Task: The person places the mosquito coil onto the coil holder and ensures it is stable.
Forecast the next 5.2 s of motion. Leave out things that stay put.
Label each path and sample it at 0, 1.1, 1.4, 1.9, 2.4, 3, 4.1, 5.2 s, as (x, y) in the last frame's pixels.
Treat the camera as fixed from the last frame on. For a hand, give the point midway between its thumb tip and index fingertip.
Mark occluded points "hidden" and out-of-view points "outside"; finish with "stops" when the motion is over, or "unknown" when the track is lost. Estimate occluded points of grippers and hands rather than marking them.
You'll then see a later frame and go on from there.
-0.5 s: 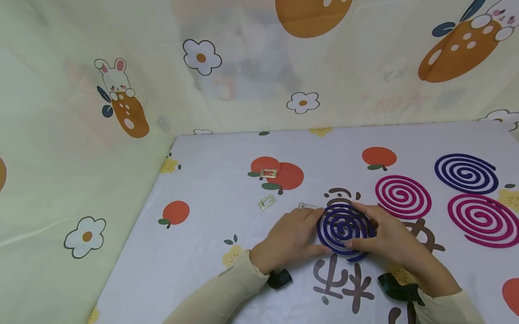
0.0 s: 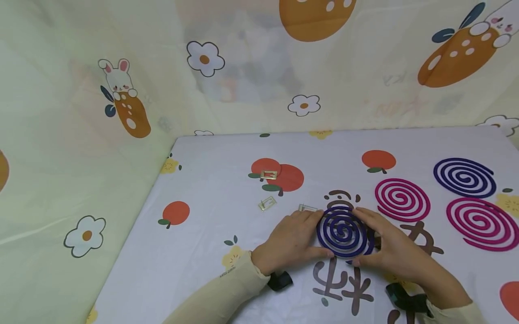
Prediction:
dark blue mosquito coil: (345, 232) (346, 221) (346, 217) (345, 210) (343, 201) (341, 197) stops
left hand: (334, 230) (334, 220) (335, 218) (335, 212) (335, 206) (333, 201) (331, 198) (327, 193)
right hand: (355, 233) (363, 222) (363, 220) (361, 213) (360, 204) (359, 198) (360, 199) (361, 193)

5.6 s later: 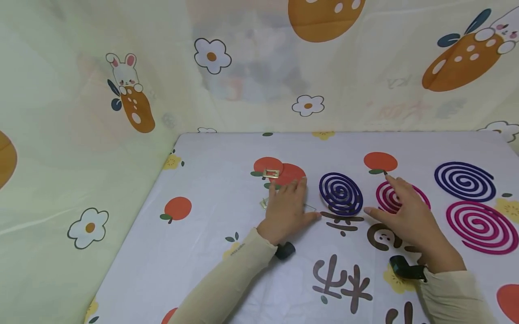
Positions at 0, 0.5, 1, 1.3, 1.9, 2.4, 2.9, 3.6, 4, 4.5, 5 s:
pink mosquito coil: (403, 200) (403, 200) (402, 201) (402, 202) (399, 206) (397, 209) (395, 220) (377, 231) (369, 232) (359, 234) (352, 235)
small metal coil holder: (310, 209) (307, 209) (306, 211) (310, 218) (320, 229) (322, 231) (327, 234) (327, 233) (329, 233) (327, 234) hidden
left hand: (320, 195) (311, 206) (310, 210) (312, 216) (323, 227) (325, 229) (328, 231) (329, 231) (330, 231) (327, 238) (328, 248)
right hand: (380, 191) (402, 189) (411, 191) (414, 192) unknown

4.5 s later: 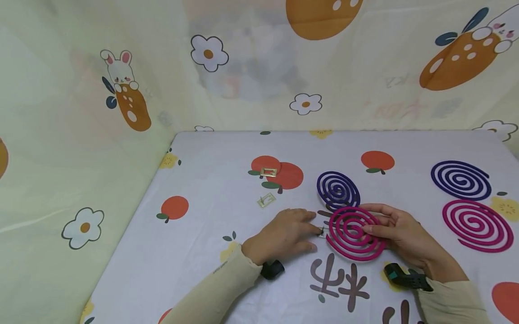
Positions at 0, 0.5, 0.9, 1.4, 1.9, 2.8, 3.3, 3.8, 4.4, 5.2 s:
pink mosquito coil: (357, 233) (349, 234) (344, 235) (339, 235) (336, 235) stops
left hand: (324, 237) (326, 247) (325, 249) (328, 251) (329, 252) stops
right hand: (366, 215) (359, 216) (353, 216) (348, 217) (345, 217) stops

